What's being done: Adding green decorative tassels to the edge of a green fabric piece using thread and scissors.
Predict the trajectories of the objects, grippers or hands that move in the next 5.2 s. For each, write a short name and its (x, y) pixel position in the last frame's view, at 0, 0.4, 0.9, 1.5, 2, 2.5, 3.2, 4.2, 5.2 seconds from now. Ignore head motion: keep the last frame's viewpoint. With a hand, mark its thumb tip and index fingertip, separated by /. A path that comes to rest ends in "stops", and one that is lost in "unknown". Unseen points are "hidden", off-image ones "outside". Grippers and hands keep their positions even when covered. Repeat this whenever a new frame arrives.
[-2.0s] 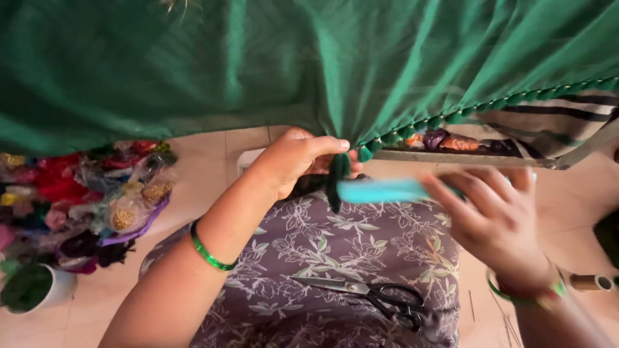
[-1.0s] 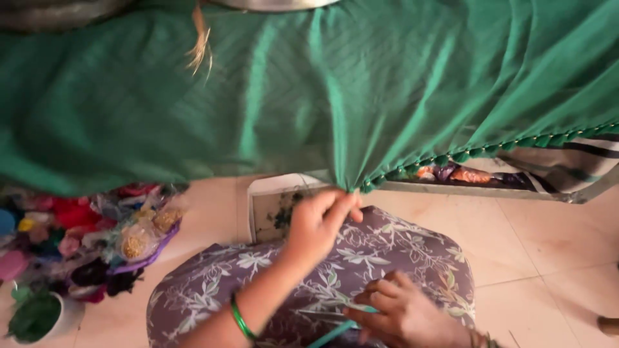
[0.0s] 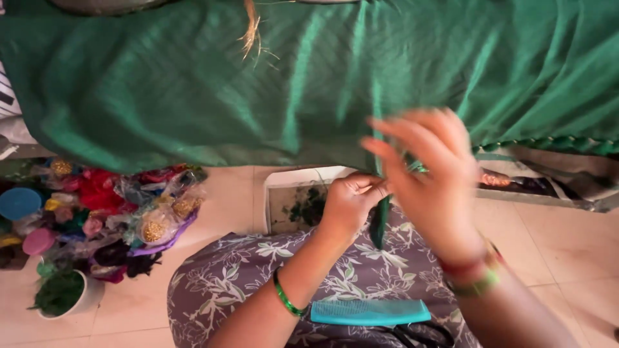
green tassel thread bundle: (380, 220) (379, 220) (378, 219) (380, 230) (388, 206) (378, 203) hidden hidden hidden
green fabric with tasseled edge: (348, 85) (343, 89) (355, 78) (354, 79) (353, 81) (352, 77) (349, 81) (359, 86) (376, 80)
thin gold thread strand: hidden hidden hidden (379, 189) (393, 191) (399, 198) (368, 179) hidden hidden
left hand: (390, 186)/(391, 184) (381, 193)/(382, 182) (375, 180)/(383, 181) (380, 191)/(387, 189) (381, 184)/(390, 187) (385, 189)/(386, 197) (368, 191)/(373, 189) (371, 202)/(369, 195) (374, 195)/(378, 185)
right hand: (373, 141)/(381, 121) (304, 117)/(314, 122) (585, 244)/(580, 243) (391, 234)/(375, 194) (426, 240)/(416, 207) (438, 237)/(426, 213) (368, 175)/(363, 172) (378, 194)/(369, 188) (380, 179)/(378, 175)

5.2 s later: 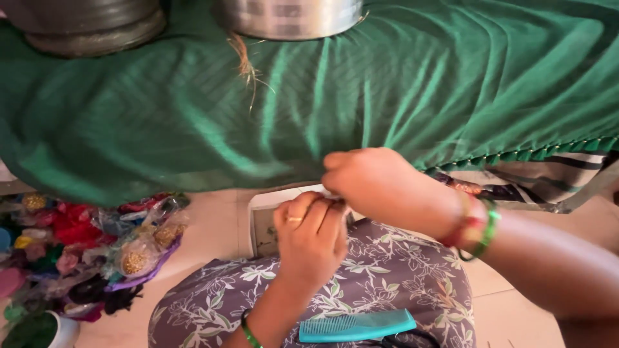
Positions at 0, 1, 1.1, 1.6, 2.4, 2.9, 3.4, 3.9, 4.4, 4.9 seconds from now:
green tassel thread bundle: hidden (362, 220) (362, 216) hidden hidden (362, 227) (358, 225) (354, 224) (360, 231) (353, 212)
thin gold thread strand: hidden (355, 201) (355, 199) (365, 209) (365, 208) (365, 207) (365, 207) (365, 207) (362, 204) (360, 200)
left hand: (342, 211)/(345, 202) (351, 211)/(347, 205) (339, 205)/(336, 200) (360, 213)/(358, 206) (357, 210)/(355, 209) (357, 225)/(357, 223) (358, 219)/(378, 200) (337, 220)/(346, 204) (348, 206)/(348, 206) (343, 203)/(341, 203)
right hand: (347, 195)/(344, 192) (367, 203)/(365, 207) (368, 202)/(368, 206) (381, 224)/(376, 220) (373, 206)/(364, 195) (373, 188)/(373, 181) (376, 218)/(374, 212) (388, 212)/(384, 206) (393, 198)/(385, 196) (381, 207)/(379, 199)

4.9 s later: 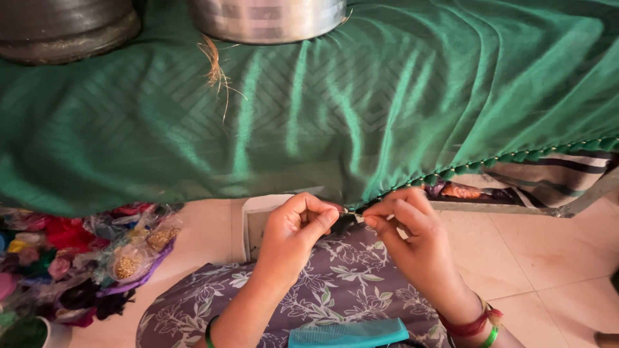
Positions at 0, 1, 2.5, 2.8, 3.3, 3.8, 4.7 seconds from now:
black-handled scissors: (383, 345) (383, 345) (383, 345) (383, 345) (383, 345) (383, 345) (456, 318)
green tassel thread bundle: (344, 224) hidden (347, 247) (353, 242) (351, 238) (357, 226) hidden
green fabric with tasseled edge: (311, 116) (311, 116) (311, 116) (311, 116) (311, 116) (311, 116) (298, 112)
thin gold thread strand: (352, 213) (370, 211) hidden (363, 220) (353, 217) (352, 222) (334, 199)
left hand: (334, 214)/(333, 215) (359, 223)/(365, 212) (357, 232)/(355, 228) (355, 226)/(351, 221) (335, 201)/(330, 205) (347, 235)/(349, 231) (323, 206)/(322, 208)
right hand: (373, 221)/(371, 212) (391, 222)/(377, 211) (370, 243)/(366, 221) (382, 222)/(379, 221) (375, 212)/(380, 213) (361, 251)/(357, 245) (480, 347)/(468, 330)

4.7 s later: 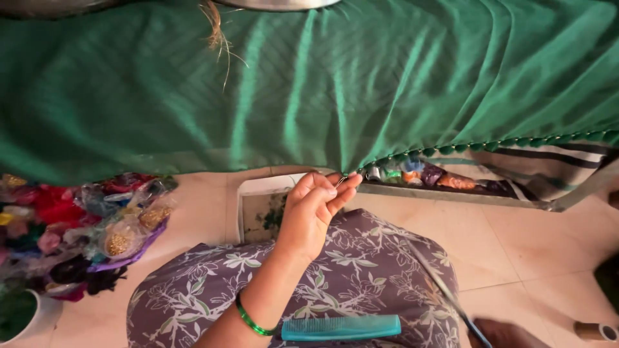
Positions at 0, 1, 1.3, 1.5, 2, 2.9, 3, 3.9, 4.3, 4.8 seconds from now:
black-handled scissors: (455, 304) (445, 247) (447, 226) (421, 205) (391, 194) (373, 313) stops
green tassel thread bundle: hidden (327, 207) (333, 202) (332, 208) (334, 208) (324, 210) (315, 203) (369, 203) (356, 231) (353, 225)
green fabric with tasseled edge: (311, 85) (310, 85) (312, 88) (313, 88) (317, 90) (314, 91) (314, 91) (320, 94) stops
left hand: (330, 188)/(329, 190) (347, 177)/(345, 183) (337, 185)/(345, 184) (335, 188)/(344, 187) (336, 188)/(344, 190) (304, 177)/(318, 179) (289, 179)/(297, 179) (377, 187)/(377, 187) (334, 193)/(332, 203) (336, 205)/(340, 209)
right hand: (476, 334)/(465, 317) (464, 296)/(472, 278) (456, 276)/(474, 248) (436, 258)/(455, 223) (418, 247)/(434, 211) (339, 248)/(332, 231) (344, 233)/(335, 222) (392, 210)/(396, 206) (361, 196)/(358, 199) (364, 208)/(355, 210)

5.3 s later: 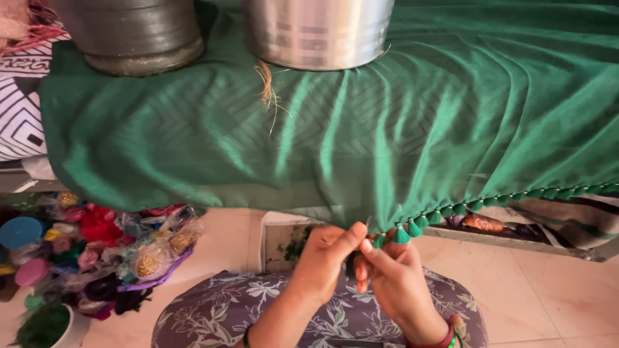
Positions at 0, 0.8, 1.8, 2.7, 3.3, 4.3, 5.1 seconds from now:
turquoise plastic comb: hidden hidden hidden hidden hidden (350, 335) (431, 264)
green tassel thread bundle: (352, 263) (354, 251) (366, 235) (392, 263) (359, 244) (356, 235) (355, 246)
left hand: (357, 227)/(367, 257) (354, 219)/(364, 235) (358, 214)/(366, 234) (361, 240)/(362, 234) (355, 238)/(363, 249) (359, 212)/(367, 218) (364, 224)/(370, 222)
right hand: (370, 244)/(364, 243) (370, 232)/(370, 230) (403, 200)/(407, 201) (473, 271)/(469, 273) (371, 224)/(367, 238) outside/(357, 337) (422, 282)/(405, 277)

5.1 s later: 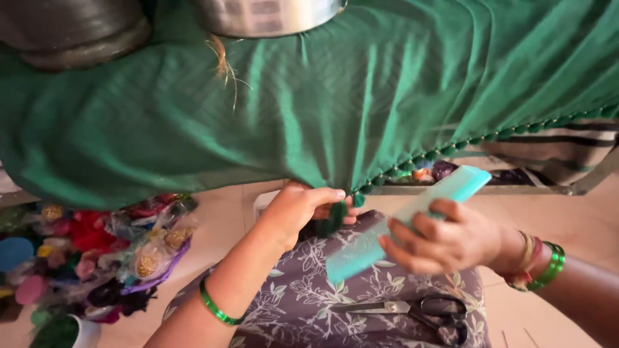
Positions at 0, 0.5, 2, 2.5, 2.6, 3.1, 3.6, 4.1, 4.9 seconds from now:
turquoise plastic comb: (408, 224) (396, 208) hidden hidden hidden hidden hidden hidden hidden
green tassel thread bundle: (334, 218) (331, 215) (348, 224) (342, 216) (341, 215) (365, 219) (351, 212) (336, 205) hidden
green fabric with tasseled edge: (314, 108) (307, 106) (309, 115) (311, 109) (323, 110) (316, 111) (276, 121) (293, 108) (303, 111)
thin gold thread strand: hidden hidden hidden hidden hidden hidden (205, 90) (298, 164) (331, 202)
left hand: (339, 195)/(346, 192) (333, 193)/(341, 195) (341, 217)/(338, 205) (339, 212)/(335, 206) (344, 212)/(334, 203) (357, 198)/(364, 202) (336, 206)/(338, 205) (327, 194)/(338, 197) (335, 208)/(345, 211)
right hand: (403, 243)/(384, 241) (400, 216)/(381, 206) (353, 206)/(344, 215) (346, 200)/(339, 204) (351, 201)/(344, 207) (384, 223)/(380, 217) (218, 100)/(227, 87) (370, 244)/(366, 239) (334, 249)/(319, 214)

